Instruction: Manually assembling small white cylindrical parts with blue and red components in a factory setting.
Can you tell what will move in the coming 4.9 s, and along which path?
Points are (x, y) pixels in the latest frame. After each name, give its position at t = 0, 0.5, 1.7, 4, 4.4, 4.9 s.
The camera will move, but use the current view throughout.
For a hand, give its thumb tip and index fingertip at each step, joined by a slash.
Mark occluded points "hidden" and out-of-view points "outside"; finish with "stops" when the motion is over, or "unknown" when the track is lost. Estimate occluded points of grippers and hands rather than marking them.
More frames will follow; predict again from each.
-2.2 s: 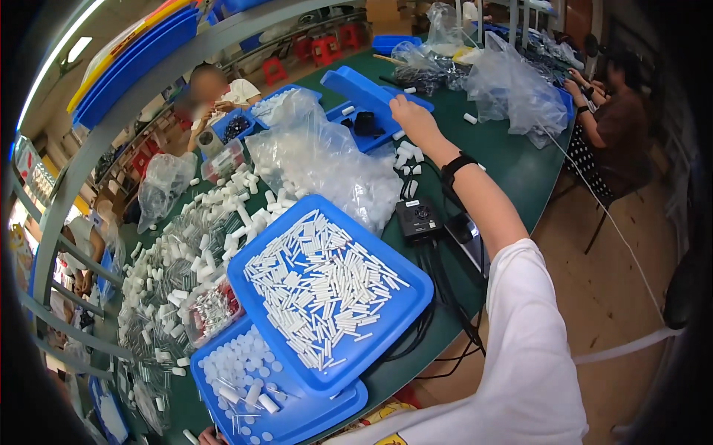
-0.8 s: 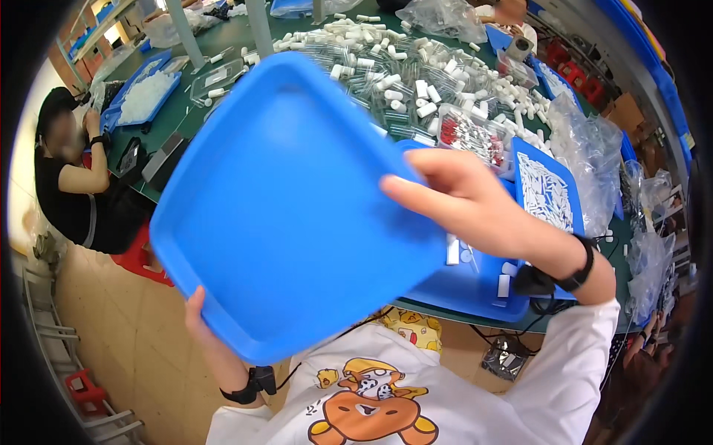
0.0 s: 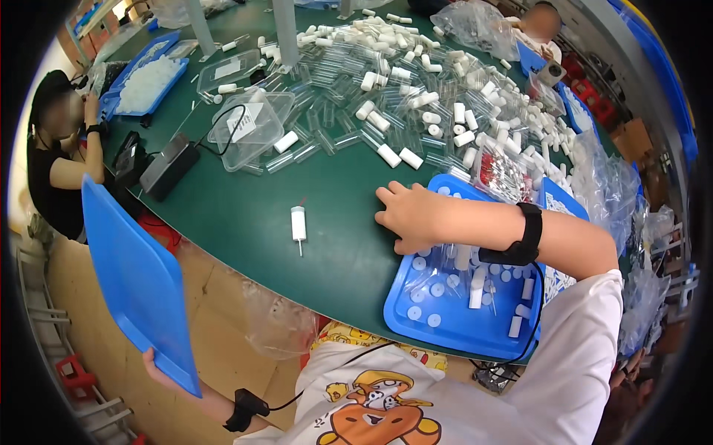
empty blue tray: (138, 284) (156, 267) (251, 275) (359, 212) stops
assembled white cylinder with pin: (299, 224) (299, 224) (361, 181) hidden hidden hidden
red-wired pin with disc and sleeve: hidden hidden hidden (484, 309) (474, 320) (477, 325)
white foam cylinder: (411, 158) (418, 131) (416, 131) hidden hidden hidden
left hand: (145, 349)/(148, 333) (149, 334)/(152, 315) (187, 322)/(195, 304) (474, 308)/(481, 294) (467, 324)/(474, 312) (470, 330)/(475, 315)
right hand: (401, 243)/(395, 222) (427, 161)/(427, 154) (381, 187)/(371, 181) (477, 326)/(505, 297) (470, 335)/(485, 311) (472, 340)/(485, 313)

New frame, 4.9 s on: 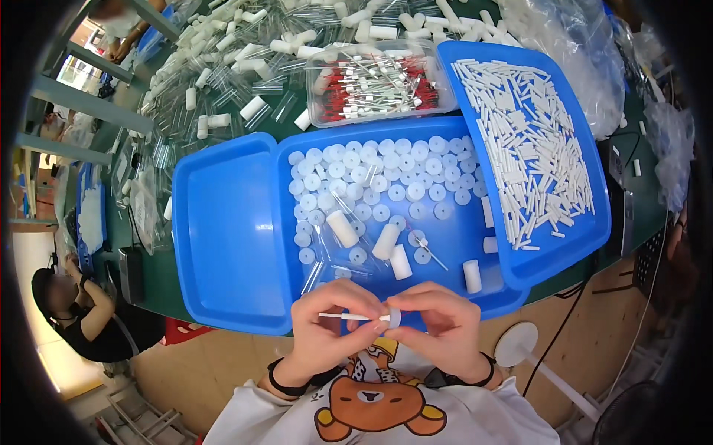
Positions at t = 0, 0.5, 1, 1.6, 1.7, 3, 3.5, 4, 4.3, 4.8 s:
assembled white cylinder with pin: hidden hidden hidden hidden hidden hidden hidden (175, 234) (173, 242) (154, 252)
red-wired pin with disc and sleeve: (387, 318) (414, 324) (478, 324) (411, 321) (407, 321) (383, 315) (383, 311) (386, 305) (383, 305) (390, 302)
white foam cylinder: (400, 261) (400, 261) (401, 252) (155, 272) (158, 268) hidden hidden (167, 256) (166, 250) (146, 273)
left hand: (382, 325)/(374, 311) (387, 333)/(380, 314) (398, 264)/(391, 229) (161, 260)/(162, 259) (164, 258)/(166, 257) (161, 249)/(170, 244) (164, 245)/(172, 233) (165, 249)/(172, 246) (166, 242)/(174, 238) (148, 264)/(156, 259)
right hand: (388, 337)/(392, 301) (419, 342)/(421, 306) (472, 342)/(483, 307) (413, 333)/(400, 305) (409, 333)/(396, 306) (383, 328)/(376, 302) (385, 323)/(376, 297) (387, 319)/(379, 293) (385, 319)/(376, 292) (392, 313)/(383, 285)

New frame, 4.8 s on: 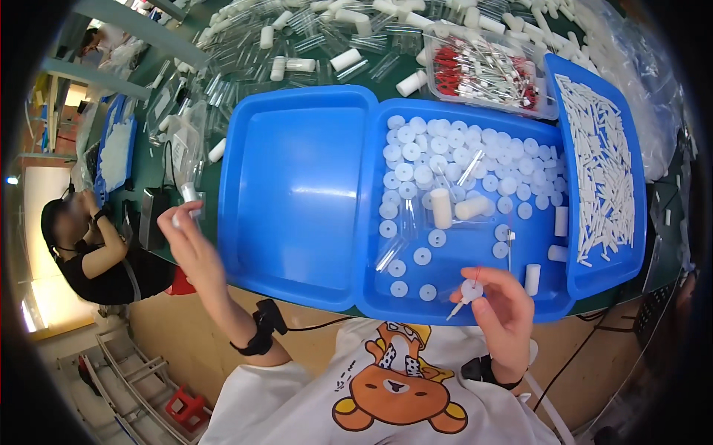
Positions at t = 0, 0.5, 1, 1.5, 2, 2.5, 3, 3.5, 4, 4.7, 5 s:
assembled white cylinder with pin: (191, 197) (324, 260) stops
red-wired pin with disc and sleeve: (470, 291) (484, 291) (495, 306) (472, 305) (468, 290) (474, 292) (490, 326) (589, 306) (556, 313) (527, 325) (512, 325)
white foam cylinder: (178, 220) (393, 299) (452, 302) (446, 287) (453, 296) (458, 302) (473, 328) (569, 305) (537, 305) (502, 322) (487, 321)
clear tube: hidden (452, 291) (452, 291) (452, 291) (452, 291) (452, 291) (452, 291) (452, 291) (449, 290) (458, 321) (455, 325)
left hand: (184, 210)/(192, 206) (396, 316)/(411, 287) (451, 325)/(454, 273) (446, 300)/(455, 259) (451, 310)/(465, 270) (456, 316)/(448, 279) (461, 343)/(463, 322) (439, 278)/(442, 262) (447, 306)/(454, 277) (460, 334)/(474, 300) (466, 335)/(473, 301)
right hand: (469, 303)/(467, 273) (487, 302)/(476, 269) (489, 320)/(484, 283) (461, 317)/(464, 282) (448, 303)/(465, 271) (470, 301)/(471, 274) (458, 352)/(472, 308) (585, 322)/(582, 285) (516, 325)/(545, 293) (478, 339)/(501, 313) (469, 335)/(489, 309)

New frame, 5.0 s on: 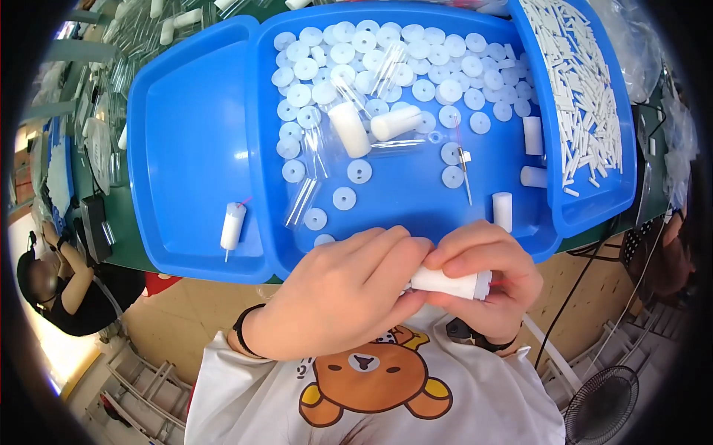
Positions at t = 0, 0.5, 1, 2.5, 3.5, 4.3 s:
red-wired pin with disc and sleeve: (481, 284) (464, 285) (451, 266) (394, 262) (383, 305) (374, 289)
white foam cylinder: (446, 280) (431, 284) (426, 278) (381, 284) (380, 317) hidden
clear tube: (410, 283) (414, 283) (423, 279) (380, 288) (380, 320) hidden
left hand: (421, 298)/(422, 254) (415, 301)/(403, 261) (412, 287)/(427, 273) (388, 261)/(423, 243) (387, 330)/(395, 326) (377, 287)/(380, 304)
right hand: (422, 302)/(442, 267) (412, 308)/(423, 275) (425, 298)/(449, 247) (384, 301)/(410, 269) (361, 346)/(356, 294) (352, 303)/(354, 282)

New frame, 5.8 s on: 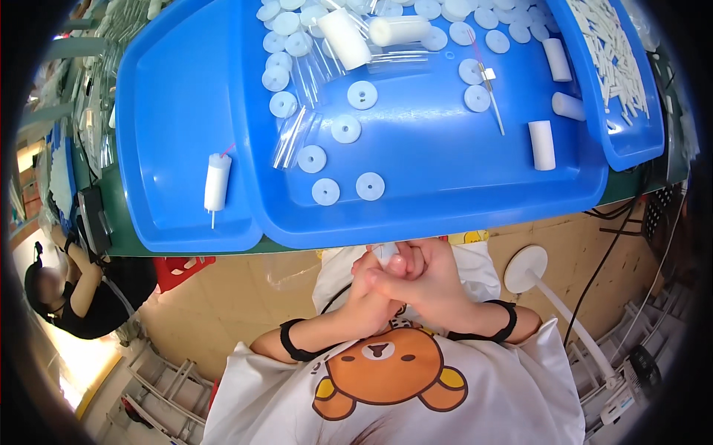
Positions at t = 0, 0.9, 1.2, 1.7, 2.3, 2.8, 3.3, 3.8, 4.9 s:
red-wired pin with disc and sleeve: (385, 251) (377, 262) (379, 260) (363, 275) (378, 320) (176, 214) (170, 186) (167, 158) (167, 158)
white foam cylinder: hidden (382, 281) (375, 289) (362, 304) (365, 347) (180, 242) (178, 209) (178, 173) (178, 173)
clear tube: hidden (382, 283) (375, 290) (362, 302) (366, 344) (180, 239) (177, 206) (177, 171) (177, 171)
red-wired metal pin: (488, 77) (488, 77) (488, 77) (488, 77) (488, 77) (488, 77) (498, 87) (574, 171) (504, 223)
translucent white disc: (477, 99) (477, 99) (477, 99) (477, 99) (477, 99) (477, 99) (477, 99) (477, 99) (469, 192)
left hand: (399, 258)/(408, 265) (379, 281)/(396, 288) (389, 274)/(398, 278) (343, 284)/(407, 297) (296, 333)/(418, 318) (195, 225)/(161, 205) (242, 175)/(205, 132) (461, 141)/(466, 96) (455, 213)/(469, 158)
right hand: (369, 278)/(386, 262) (357, 307)/(357, 257) (361, 287)/(362, 243) (365, 344)/(361, 264) (357, 363)/(381, 318) (434, 190)/(444, 140) (501, 101)/(502, 69) (566, 185)/(577, 157) (507, 229)/(516, 203)

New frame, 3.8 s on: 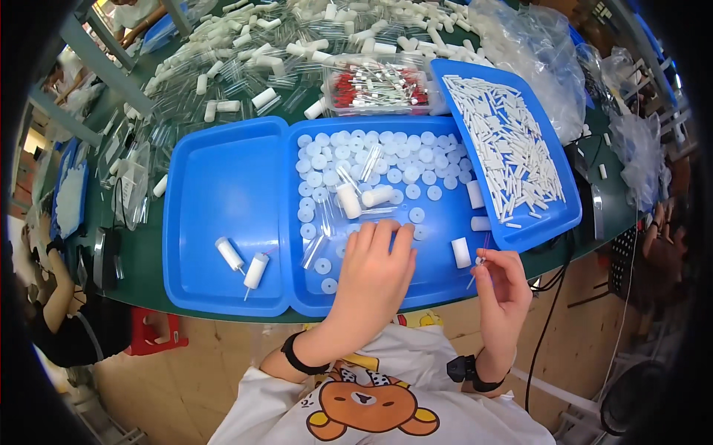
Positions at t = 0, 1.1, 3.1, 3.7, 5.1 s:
red-wired metal pin: (479, 261) (430, 294) (406, 325) (341, 324) (303, 317)
translucent white disc: (419, 233) (409, 279) (397, 328) (330, 322) (287, 315)
left hand: (409, 256)/(411, 231) (400, 288)/(407, 263) (387, 337)/(393, 317) (334, 334)/(328, 308) (291, 325)/(284, 296)
right hand: (477, 271)/(481, 253) (436, 300)/(434, 282) (411, 332)/(410, 320) (390, 300)/(389, 284) (419, 292)/(414, 278)

